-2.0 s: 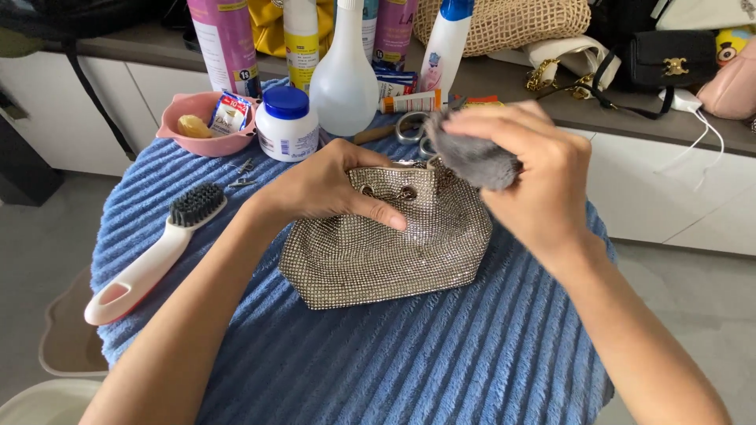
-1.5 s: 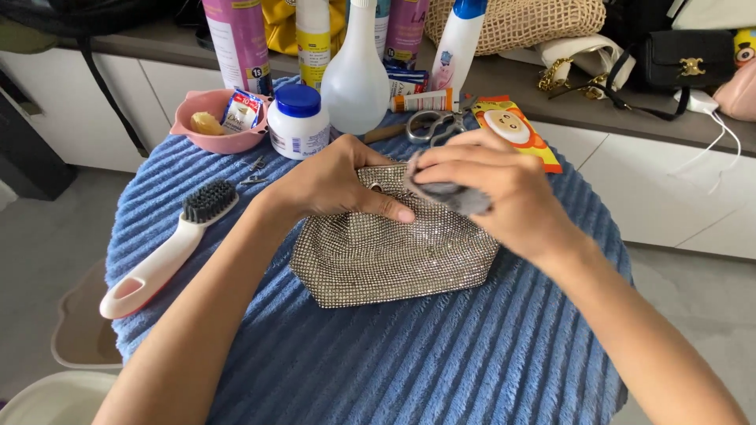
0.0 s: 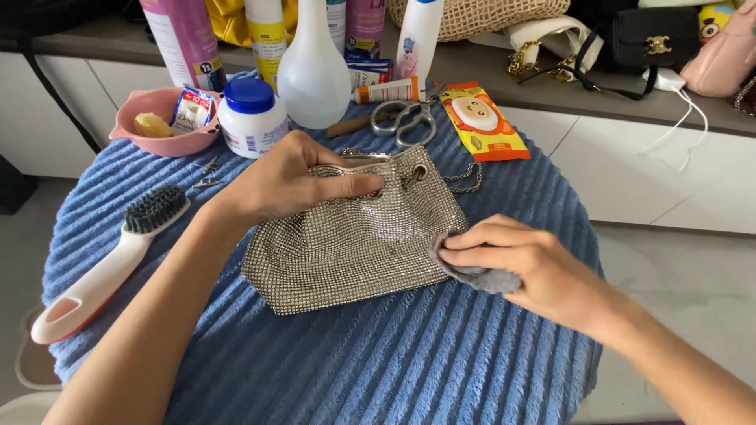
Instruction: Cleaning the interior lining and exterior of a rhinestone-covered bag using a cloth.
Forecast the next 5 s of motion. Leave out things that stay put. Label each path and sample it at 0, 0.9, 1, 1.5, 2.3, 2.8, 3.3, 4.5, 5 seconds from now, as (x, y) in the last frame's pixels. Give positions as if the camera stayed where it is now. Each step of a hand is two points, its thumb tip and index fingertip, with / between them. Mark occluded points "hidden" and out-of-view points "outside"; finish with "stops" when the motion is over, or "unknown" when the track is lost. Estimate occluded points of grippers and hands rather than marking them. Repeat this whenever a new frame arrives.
silver rhinestone bag: (354, 236) (351, 231) (355, 225) (352, 236) (353, 235) (362, 236) (357, 188) (388, 179) (329, 199)
gray and pink cloth: (478, 272) (377, 295) (332, 314) (476, 274) (479, 302) (505, 225) (509, 197) (235, 175) (395, 167)
left hand: (375, 188)/(369, 205) (374, 177)/(359, 206) (372, 177)/(348, 210) (371, 179)/(357, 207) (371, 179)/(360, 206) (279, 348)/(245, 274) (264, 252)/(252, 236) (220, 193)/(218, 188) (243, 175)/(223, 190)
right hand: (476, 290)/(443, 255) (375, 306)/(356, 265) (345, 305)/(317, 302) (480, 283)/(433, 259) (464, 319)/(440, 299) (501, 232)/(497, 200) (503, 201)/(495, 166) (275, 172)/(249, 171) (382, 194)/(402, 185)

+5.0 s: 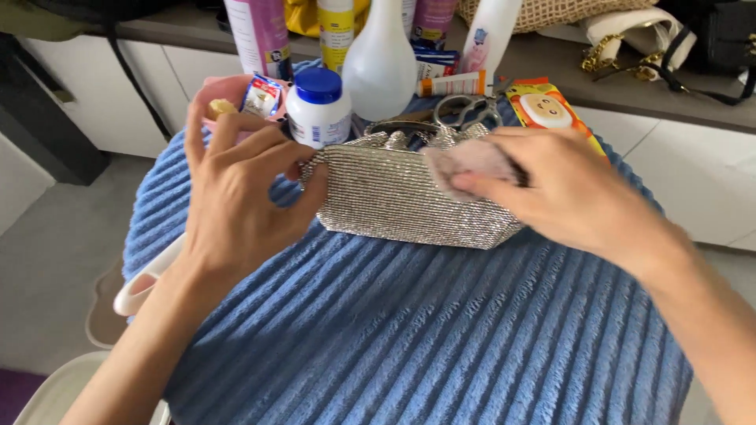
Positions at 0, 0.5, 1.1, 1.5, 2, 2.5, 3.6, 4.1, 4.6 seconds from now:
silver rhinestone bag: (402, 195) (422, 189) (404, 187) (442, 179) (414, 185) (421, 179) stops
gray and pink cloth: (472, 165) (548, 198) (533, 182) (342, 186) (443, 243) (328, 227) (457, 257) stops
left hand: (322, 166)/(302, 179) (325, 169)/(315, 159) (300, 174)/(302, 149) (292, 172)/(306, 148) (296, 182)/(303, 155) (290, 179)/(303, 159) (288, 257)/(300, 261) (290, 232)/(298, 233) (290, 258)/(290, 245)
right hand: (458, 193)/(476, 184) (540, 216)/(538, 188) (517, 186)/(521, 141) (346, 200)/(325, 177) (461, 235)/(431, 238) (334, 225)/(332, 226) (472, 248)/(436, 246) (469, 255)/(432, 246) (477, 253)/(436, 247)

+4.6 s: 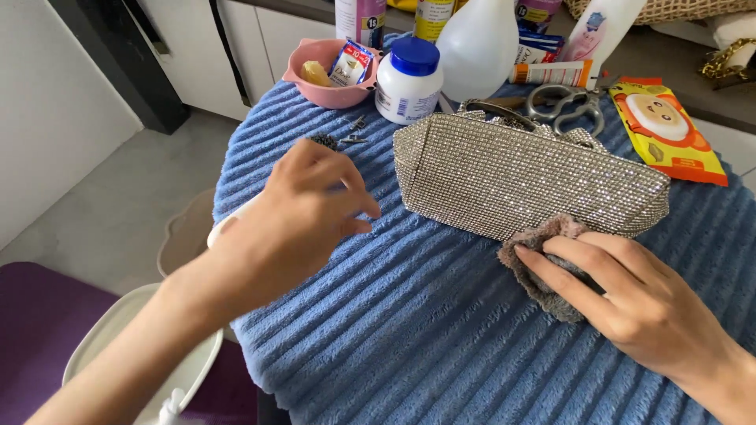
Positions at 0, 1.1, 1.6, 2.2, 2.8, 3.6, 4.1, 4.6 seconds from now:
silver rhinestone bag: (526, 177) (526, 177) (526, 177) (526, 177) (539, 155) (440, 173) (514, 181) (525, 173)
gray and pink cloth: (549, 264) (550, 269) (550, 269) (548, 270) (468, 169) (489, 197) (589, 228) (538, 201)
left hand: (372, 232)/(375, 218) (284, 123)/(286, 117) (312, 108)/(314, 104) (289, 97)/(277, 94) (402, 141)/(430, 120) (410, 141)/(438, 106) (408, 145)/(419, 116) (413, 146)/(429, 116)
right hand: (571, 261)/(526, 247) (555, 273)/(523, 250) (521, 347)/(527, 261) (522, 346)/(527, 263) (460, 181)/(450, 160) (490, 181)/(463, 163) (591, 263)/(548, 267) (501, 245)/(476, 247)

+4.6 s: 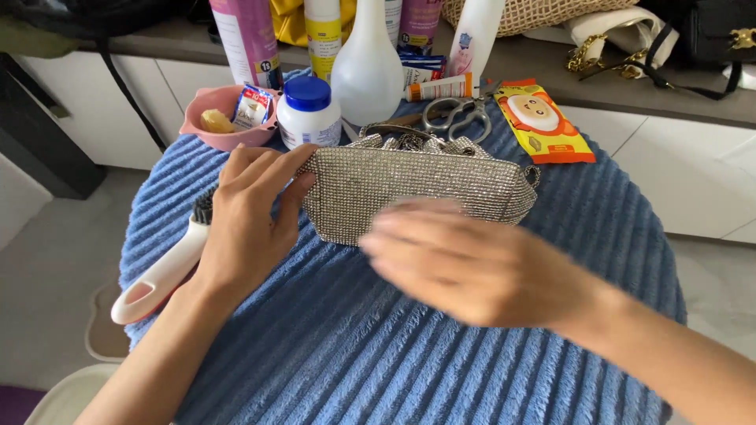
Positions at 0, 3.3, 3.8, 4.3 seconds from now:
gray and pink cloth: (419, 210) (395, 206) (431, 203) (351, 189)
right hand: (400, 254)/(373, 262) (394, 277)/(379, 234) (421, 271)/(414, 237) (336, 231)/(319, 216)

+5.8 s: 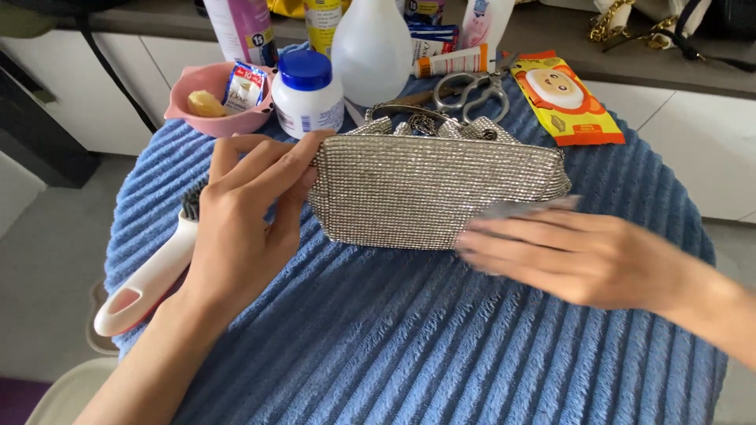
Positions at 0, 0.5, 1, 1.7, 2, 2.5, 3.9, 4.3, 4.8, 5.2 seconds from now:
silver rhinestone bag: (437, 187) (445, 182) (414, 192) (422, 196) (418, 199) (418, 202) (428, 195) (407, 200) (430, 197) (430, 220)
gray and pink cloth: (514, 215) (335, 192) (503, 208) (526, 175) (484, 168) (472, 167) (516, 73) (449, 190) (641, 117) (363, 162)
left hand: (309, 170)/(325, 131) (290, 180)/(333, 139) (315, 184)/(317, 135) (324, 184)/(317, 158) stops
right hand: (512, 250)/(470, 260) (323, 233)/(301, 230) (500, 200)/(464, 186) (556, 190)/(508, 132) (508, 176)/(451, 133) (516, 179)/(447, 134) (479, 36)/(477, 7) (450, 203)/(397, 137) (595, 86)/(599, 33) (328, 179)/(312, 102)

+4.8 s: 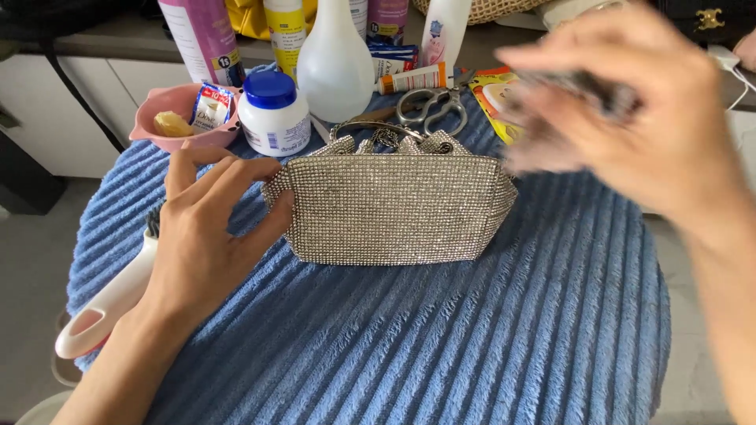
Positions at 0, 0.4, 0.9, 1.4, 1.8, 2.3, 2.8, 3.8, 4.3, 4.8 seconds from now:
silver rhinestone bag: (390, 203) (390, 224) (386, 226) (383, 211) (385, 209) (366, 216) (381, 228) (389, 234) (384, 215) (381, 212)
gray and pink cloth: (561, 124) (322, 173) (331, 193) (458, 179) (601, 42) (378, 169) (354, 200) (326, 205) (445, 203) (514, 184)
left hand: (288, 196)/(278, 172) (289, 196)/(278, 173) (288, 195)/(276, 180) (288, 199)/(270, 186) (286, 198)/(268, 188) (282, 196)/(263, 181) (284, 197)/(267, 185) (285, 201)/(264, 191) (286, 196)/(269, 192) (284, 196)/(270, 192)
right hand: (522, 98)/(519, 53) (290, 190)/(271, 119) (338, 190)/(345, 186) (465, 174)/(434, 157) (581, 50)/(535, 43) (390, 165)/(369, 138) (340, 180)/(330, 181) (299, 187)/(298, 180) (428, 190)/(416, 191) (515, 157)/(502, 120)

